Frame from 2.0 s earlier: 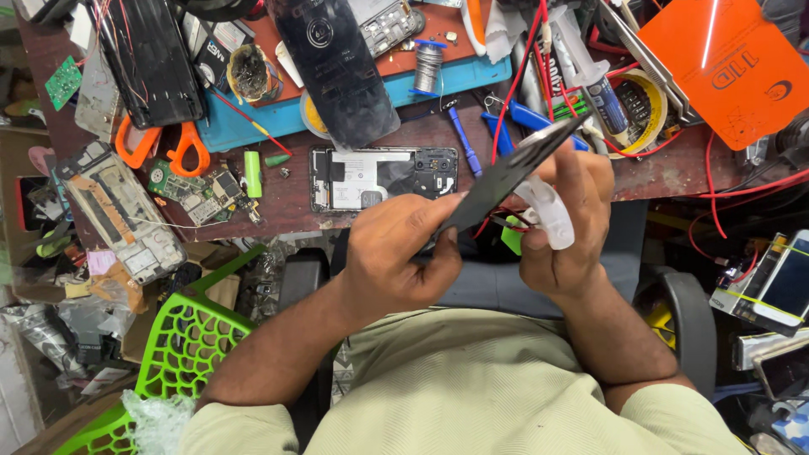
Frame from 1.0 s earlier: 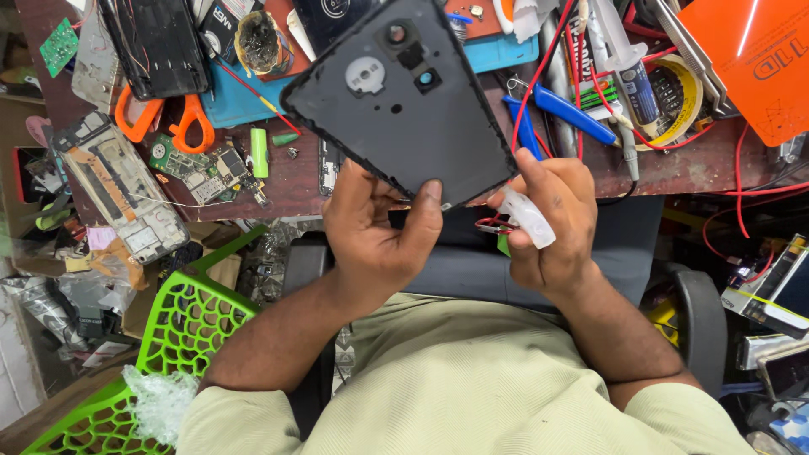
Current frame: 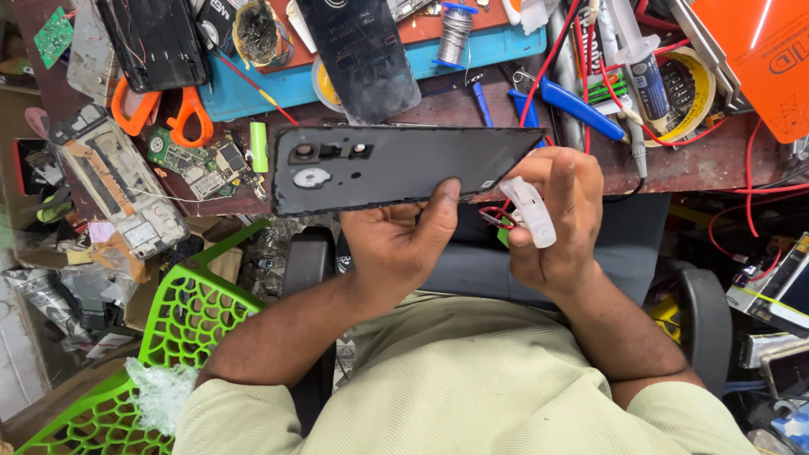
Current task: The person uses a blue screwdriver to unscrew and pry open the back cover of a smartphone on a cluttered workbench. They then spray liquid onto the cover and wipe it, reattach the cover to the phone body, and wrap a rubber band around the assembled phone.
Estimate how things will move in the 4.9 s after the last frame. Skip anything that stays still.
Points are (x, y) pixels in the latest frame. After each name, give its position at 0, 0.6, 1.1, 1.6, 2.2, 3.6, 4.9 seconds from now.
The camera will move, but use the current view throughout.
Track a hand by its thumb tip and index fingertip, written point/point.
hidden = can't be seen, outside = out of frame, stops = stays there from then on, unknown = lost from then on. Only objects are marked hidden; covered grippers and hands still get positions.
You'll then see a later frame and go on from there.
dark green phone back cover: (398, 167) (396, 154) (470, 155) (578, 260) (551, 226) (612, 86) (612, 82)
green spray bottle with white nozzle: (523, 217) (514, 225) (595, 207) (696, 236) (692, 206) (790, 121) (669, 212)
left hand: (451, 191)/(449, 180) (447, 181)/(444, 183) (481, 201)/(483, 172) (502, 260)/(517, 238) (522, 244)/(520, 203) (588, 139)/(558, 83) (586, 136)/(569, 66)
right hand: (509, 224)/(561, 147) (500, 230)/(539, 156) (551, 194)/(627, 96) (651, 279)/(628, 176) (759, 197)/(739, 129) outside (634, 208)/(699, 142)

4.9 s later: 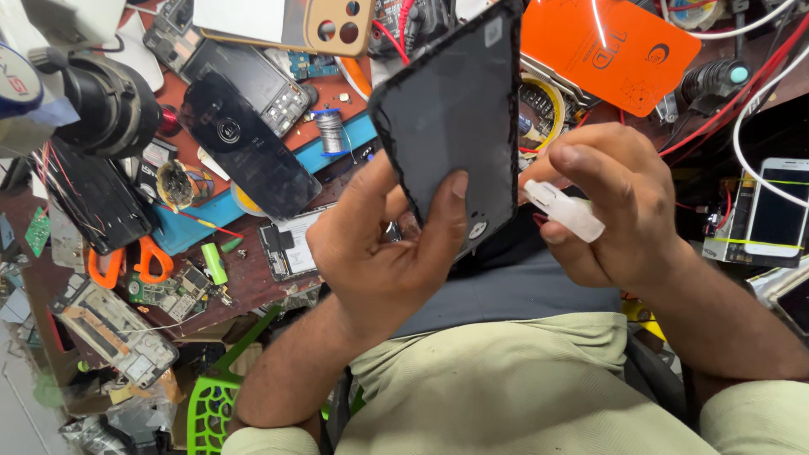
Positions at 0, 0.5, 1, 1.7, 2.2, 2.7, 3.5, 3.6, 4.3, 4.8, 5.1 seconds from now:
dark green phone back cover: (453, 133) (414, 129) (442, 140) (488, 201) (530, 242) (459, 232) (427, 115) (402, 115) (420, 361) (389, 303) (377, 248)
green spray bottle with white nozzle: (560, 212) (556, 244) (546, 265) (560, 247) (567, 242) (600, 197) hidden hidden hidden hidden hidden
left hand: (456, 177)/(412, 134) (438, 163)/(378, 142) (451, 169)/(389, 121) (498, 212)/(498, 195) (525, 256)/(462, 262) (477, 229)/(465, 209) (374, 131)/(318, 97) (368, 107)/(314, 82) (391, 348)/(370, 333) (214, 444)/(220, 344) (341, 315)/(292, 280)
right hand: (536, 215)/(552, 150) (537, 245)/(559, 189) (532, 272)/(550, 221) (573, 254)/(621, 181) (571, 237)/(626, 165) (618, 202)/(690, 123) (575, 86)/(579, 26) (572, 97)/(574, 37) (541, 378)/(489, 333) (459, 327)/(445, 276) (442, 261)/(428, 233)

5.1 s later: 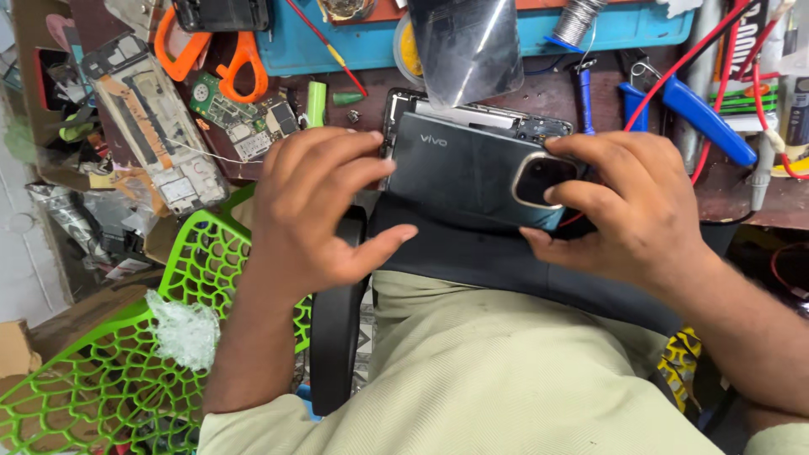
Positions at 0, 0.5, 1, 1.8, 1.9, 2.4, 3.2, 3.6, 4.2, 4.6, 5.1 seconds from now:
dark green phone back cover: (478, 173) (478, 153) (477, 152) (475, 155) (476, 155) (474, 157) (474, 158) (472, 153) (456, 133) (521, 182) (593, 253)
smartphone body: (478, 124) (478, 124) (478, 124) (500, 150) (502, 149) (497, 148) (498, 149) (492, 155) (473, 154) (540, 238) (627, 341)
left hand: (413, 228)/(380, 167) (449, 211)/(415, 112) (468, 204)/(448, 114) (472, 201)/(456, 114) (473, 200)/(457, 112) (474, 209)/(454, 102) (464, 210)/(453, 105) (465, 204)/(453, 97) (456, 171)/(435, 81) (494, 199)/(511, 136) (542, 278)/(521, 189)
right hand: (535, 219)/(560, 187) (524, 204)/(554, 148) (519, 206)/(551, 141) (512, 214)/(544, 138) (511, 215)/(544, 137) (514, 218)/(536, 135) (512, 219)/(526, 118) (520, 210)/(524, 168) (497, 176)/(505, 142) (562, 218)/(565, 170) (629, 264)/(632, 245)

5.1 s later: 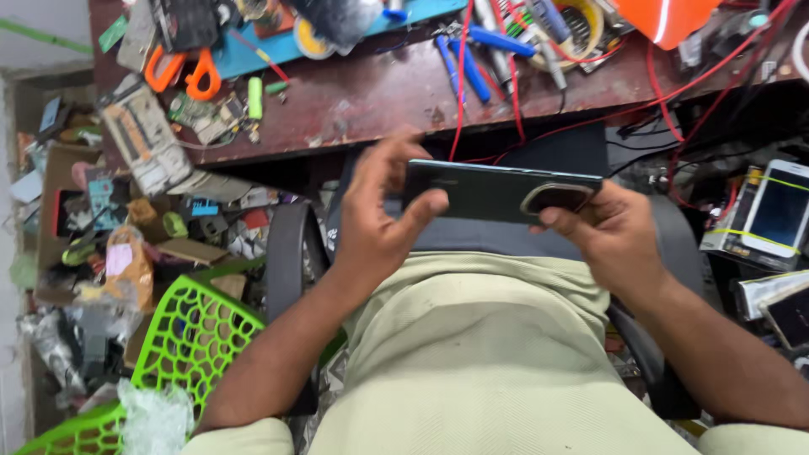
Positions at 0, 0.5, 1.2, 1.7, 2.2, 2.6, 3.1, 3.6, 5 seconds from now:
dark green phone back cover: (499, 193) (522, 176) (490, 199) (497, 209) (481, 205) (465, 205) (476, 215) (474, 232) (482, 220)
smartphone body: (499, 190) (522, 173) (490, 197) (497, 209) (481, 205) (465, 205) (476, 215) (473, 229) (482, 220)
left hand: (447, 196)/(416, 139) (452, 183)/(439, 193) (472, 197)/(443, 170) (500, 189)/(457, 199) (485, 185)/(451, 198) (478, 242)/(467, 154) (473, 256)/(484, 164) (490, 228)/(472, 207) (506, 214)/(461, 213)
right hand: (546, 214)/(542, 198) (564, 180)/(564, 162) (532, 200)/(532, 180) (518, 216)/(514, 198) (515, 220)/(505, 204) (498, 218)/(489, 206) (520, 198)/(503, 200) (515, 220)/(504, 213) (527, 227)/(515, 200)

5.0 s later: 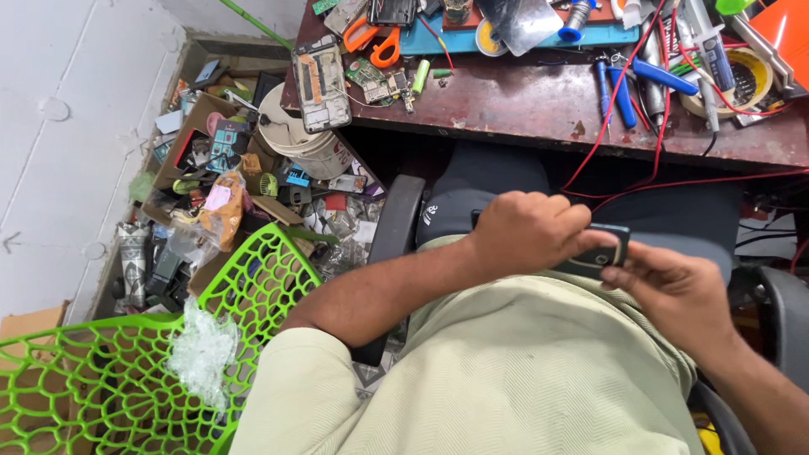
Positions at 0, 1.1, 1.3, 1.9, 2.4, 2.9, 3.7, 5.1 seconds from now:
dark green phone back cover: (575, 250) (600, 245) (584, 255) (577, 233) (638, 193) (636, 193) (637, 188) (609, 192)
smartphone body: (575, 250) (600, 245) (584, 255) (577, 233) (638, 193) (636, 193) (637, 188) (609, 192)
left hand: (611, 243)/(562, 233) (559, 250)/(603, 199) (579, 293)/(619, 208) (572, 281)/(605, 180) (583, 236)/(566, 128) (570, 213)/(559, 133) (563, 206)/(562, 137) (546, 181)/(529, 125)
right hand: (616, 274)/(610, 244) (629, 244)/(624, 241) (605, 258)/(600, 252) (594, 258)/(600, 243) (677, 233)/(682, 222) (669, 239)/(676, 224) (670, 233)/(680, 220) (604, 252)/(638, 227)

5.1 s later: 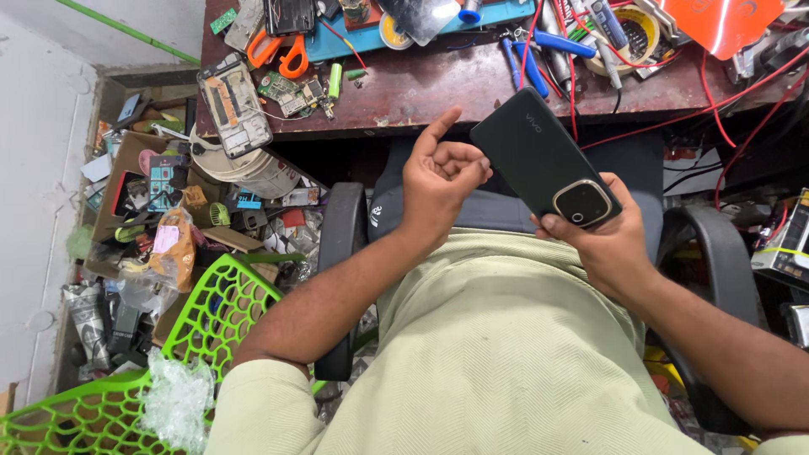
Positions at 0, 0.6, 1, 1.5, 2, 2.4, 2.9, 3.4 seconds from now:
dark green phone back cover: (544, 162) (552, 159) (581, 146) (576, 149) (582, 146) (583, 144) (584, 144) (549, 172)
smartphone body: (544, 162) (552, 159) (581, 146) (576, 149) (582, 146) (583, 144) (584, 144) (549, 172)
left hand: (482, 162)/(457, 110) (484, 163)/(464, 127) (436, 137)/(426, 114) (470, 143)/(474, 120) (404, 163)/(403, 160) (412, 148)/(429, 150) (427, 126)/(423, 113) (479, 155)/(496, 143)
right hand: (550, 220)/(576, 190) (561, 224)/(566, 190) (585, 218)/(584, 190) (587, 222)/(586, 189) (592, 219)/(589, 185) (592, 220)/(591, 189) (592, 219)/(592, 184) (558, 237)/(577, 186)

